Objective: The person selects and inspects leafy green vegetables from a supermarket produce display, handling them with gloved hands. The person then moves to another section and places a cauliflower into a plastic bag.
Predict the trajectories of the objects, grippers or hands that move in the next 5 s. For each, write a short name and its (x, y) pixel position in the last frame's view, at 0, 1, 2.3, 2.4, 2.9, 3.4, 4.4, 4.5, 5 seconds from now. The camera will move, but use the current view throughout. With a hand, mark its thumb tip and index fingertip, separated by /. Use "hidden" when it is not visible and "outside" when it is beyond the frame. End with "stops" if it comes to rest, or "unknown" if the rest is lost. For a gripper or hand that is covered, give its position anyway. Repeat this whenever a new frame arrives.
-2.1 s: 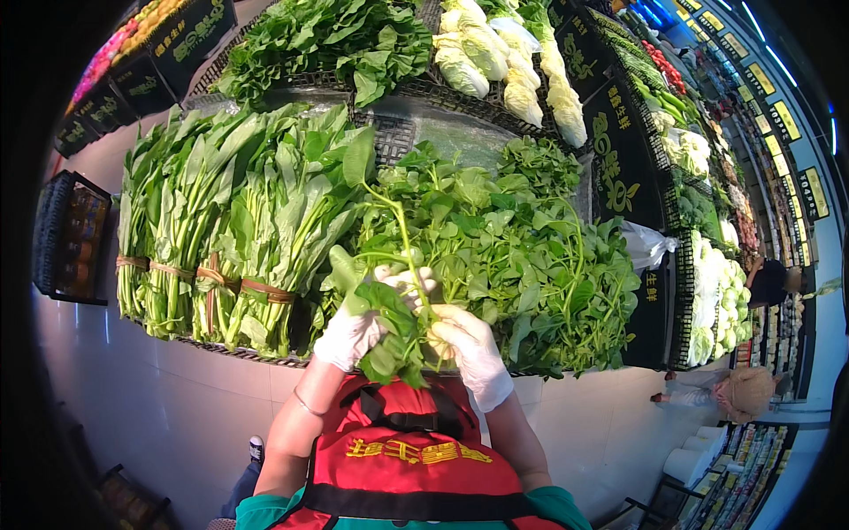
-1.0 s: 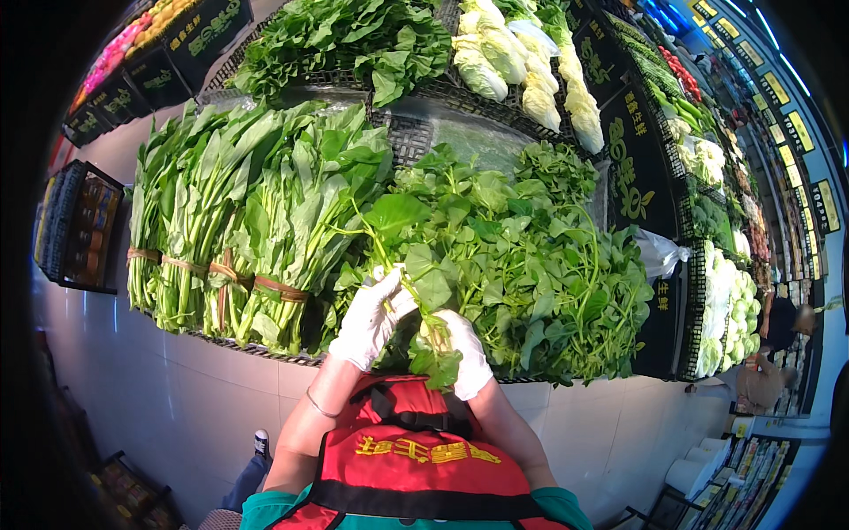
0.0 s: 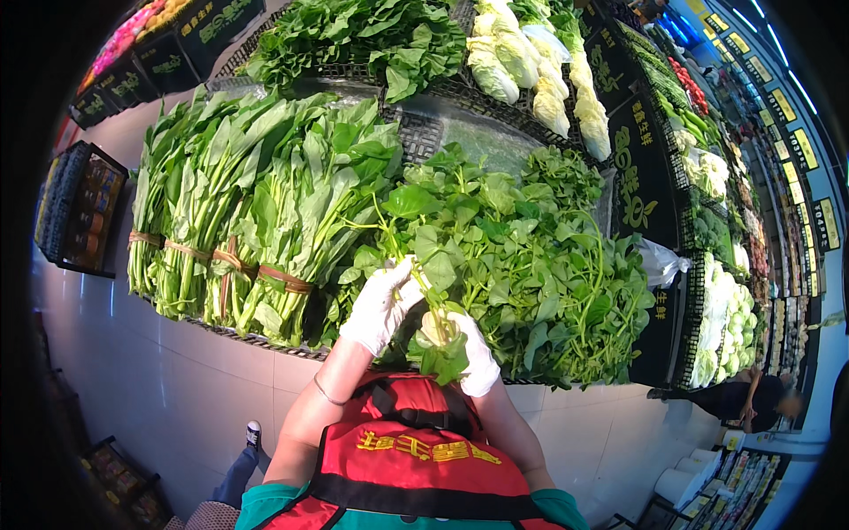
long leafy green sprig: (405, 252) (399, 245) (592, 279) (598, 279) (605, 291) hidden hidden hidden hidden
small leafy green sprig: hidden hidden hidden hidden hidden (399, 220) (625, 310) (624, 317) hidden
left hand: (405, 263)/(412, 259) (393, 269)/(397, 263) (443, 321)/(448, 300) (413, 313)/(416, 294) (359, 326)/(331, 293) (362, 321)/(328, 295) (368, 309)/(349, 296) (370, 308)/(355, 297) (390, 307)/(378, 293)
right hand: (452, 318)/(433, 311) (414, 342)/(413, 345) (592, 310)/(602, 293) (587, 313)/(596, 295) (624, 322)/(642, 303) (390, 254)/(405, 225) (632, 354)/(634, 323) (630, 362)/(635, 340) (398, 307)/(410, 287)

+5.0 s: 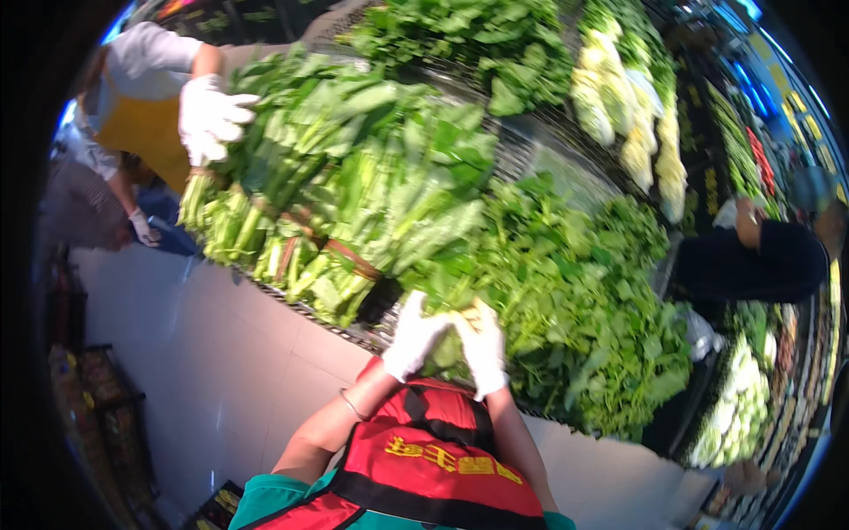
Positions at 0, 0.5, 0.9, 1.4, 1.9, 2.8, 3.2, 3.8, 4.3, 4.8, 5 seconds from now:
leafy green sprig: hidden hidden (528, 309) (513, 291) (480, 300) (488, 286) (485, 290) (494, 282) (496, 284) (461, 264) (447, 259)
left hand: (451, 315)/(442, 297) (480, 317)/(463, 288) (430, 295)/(434, 289) (461, 325)/(443, 302) (443, 292)/(450, 282) (468, 336)/(472, 325) (469, 338)/(473, 325) (476, 335)/(480, 307) (469, 338)/(474, 307) (451, 303)/(455, 290) (447, 300)/(451, 286)
right hand: (456, 317)/(472, 300) (487, 331)/(494, 324) (520, 334)/(521, 326) (531, 341)/(540, 317) (490, 352)/(503, 328) (477, 328)/(484, 321) (471, 339)/(481, 334) (494, 313)/(497, 299) (484, 315)/(489, 304) (459, 350)/(464, 348) (600, 296)/(609, 279)

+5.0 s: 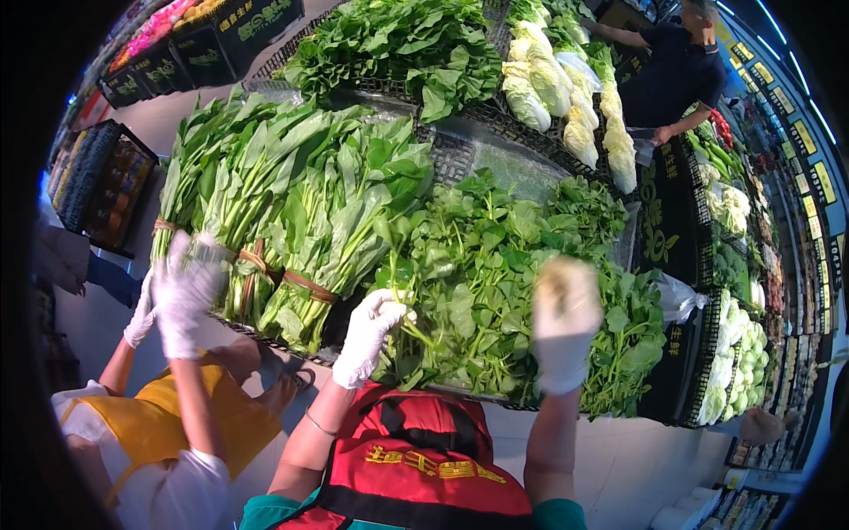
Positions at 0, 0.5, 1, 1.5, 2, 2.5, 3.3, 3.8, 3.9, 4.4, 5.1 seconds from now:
leafy green sprig: (395, 272) (393, 268) (399, 272) (388, 269) (402, 272) (335, 273) (663, 312) (639, 324) (637, 326) hidden hidden
left hand: (401, 310)/(404, 296) (408, 308)/(405, 301) (405, 297)/(420, 294) (410, 297)/(424, 295) (414, 300)/(424, 292) (377, 293)/(380, 281) (411, 322)/(412, 309) (411, 339)/(391, 313) (405, 334)/(399, 323) (393, 323)/(395, 316) (406, 351)/(413, 335)
right hand: (544, 280)/(549, 261) (439, 339)/(442, 327) (446, 336)/(435, 342) (440, 334)/(433, 331) (422, 331)/(428, 326) (473, 301)/(471, 296) (649, 334)/(659, 325) (637, 355)/(650, 340) (632, 369)/(643, 356) (404, 339)/(403, 334) (419, 358)/(415, 357)

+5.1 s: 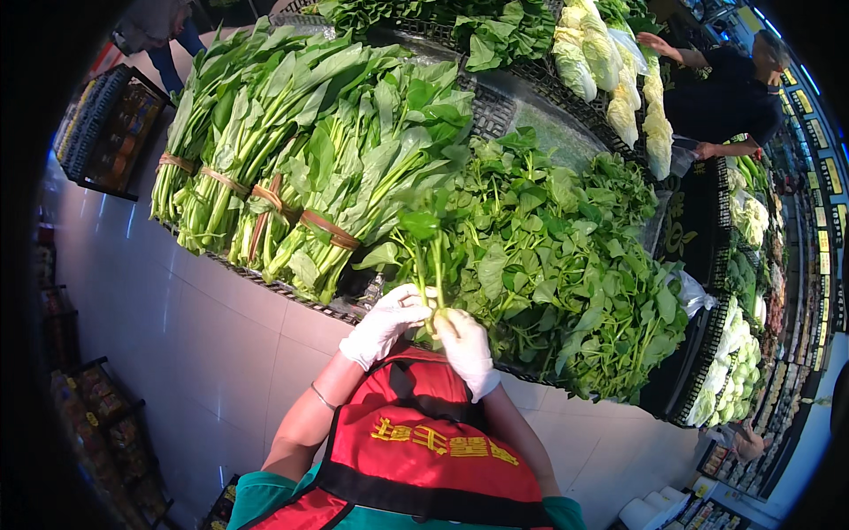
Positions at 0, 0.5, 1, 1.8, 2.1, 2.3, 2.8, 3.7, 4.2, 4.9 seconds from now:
bunch of leafy green sprigs: (427, 258) (416, 262) (398, 277) (389, 273) (384, 269) (413, 265) (408, 268) (427, 273) (422, 272) (378, 250)
left hand: (429, 310)/(437, 293) (420, 286)/(424, 289) (387, 276)/(401, 283) (370, 278)/(394, 278) (371, 281)/(388, 278) (411, 291)/(421, 290) (413, 283)/(424, 285) (425, 301)/(436, 299) (424, 288)/(432, 292) (342, 269)/(346, 286)
right hand: (440, 318)/(435, 316) (439, 329)/(438, 316) (447, 323)/(454, 308) (409, 312)/(431, 309) (437, 310)/(439, 300) (436, 317)/(438, 305) (450, 303)/(452, 295) (448, 297)/(445, 280) (431, 314)/(429, 300) (382, 283)/(393, 259)

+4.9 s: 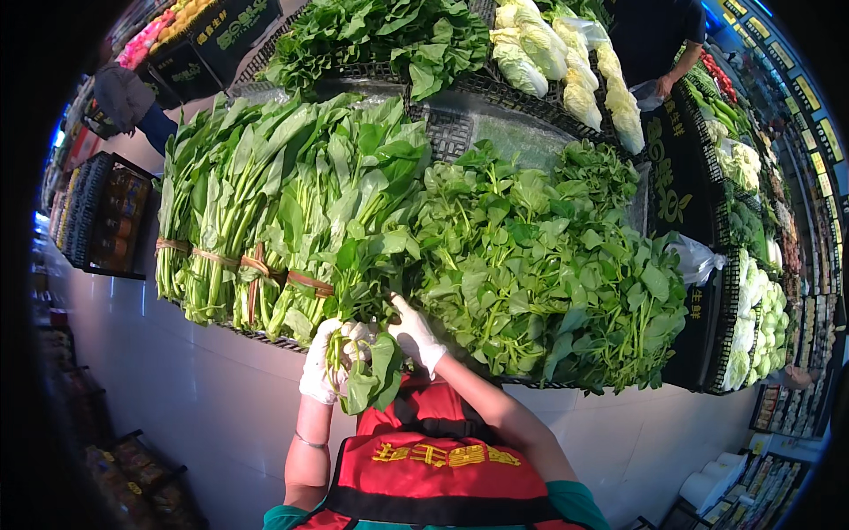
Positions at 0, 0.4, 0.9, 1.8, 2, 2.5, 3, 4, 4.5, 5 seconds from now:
bunch of leafy green sprigs: (361, 294) (365, 293) (381, 284) (402, 279) (403, 280) (392, 273) (382, 268) (656, 309) (660, 291) (643, 310)
left hand: (332, 317)/(339, 332) (355, 308)/(363, 316) (392, 310)/(403, 306) (413, 316)/(423, 300) (416, 313)/(427, 304) (409, 301)/(416, 294) (399, 297)/(402, 285) (624, 331)/(619, 325) (630, 353)/(634, 325) (397, 275)/(383, 278)
right hand: (377, 322)/(384, 297) (421, 318)/(418, 309) (443, 333)/(445, 316) (439, 334)/(438, 314) (437, 333)/(442, 320) (435, 312)/(435, 312) (626, 166)/(649, 156) (627, 335)/(640, 315) (648, 314)/(654, 307) (659, 321)/(659, 314)

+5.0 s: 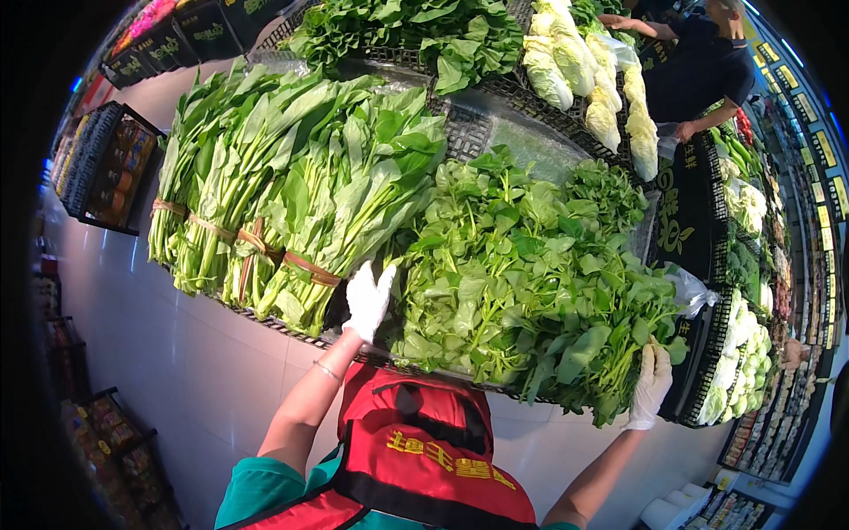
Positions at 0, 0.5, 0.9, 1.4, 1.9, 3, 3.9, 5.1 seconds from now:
thick-stemmed green sprig: hidden (408, 265) (435, 276) (511, 288) (683, 314) hidden hidden hidden
tied bundle of long greens: (352, 212) (352, 212) (352, 212) (352, 212) (352, 212) (330, 195) (345, 212) (345, 212)
broad-leaved green sprig: hidden hidden hidden hidden hidden hidden (421, 284) (404, 288)
left hand: (395, 269)/(380, 270) (413, 304)/(403, 301) (410, 348)/(401, 343) (411, 329)/(410, 300) (391, 328)/(389, 310) (337, 267)/(349, 237) (411, 302)/(423, 276) (378, 295)/(395, 281)
right hand: (649, 351)/(649, 344) (542, 387)/(532, 382) (427, 313)/(427, 303) (506, 329)/(495, 312) (654, 354)/(658, 347) (363, 278)/(377, 248) (415, 304)/(441, 268) (417, 321)/(425, 314)

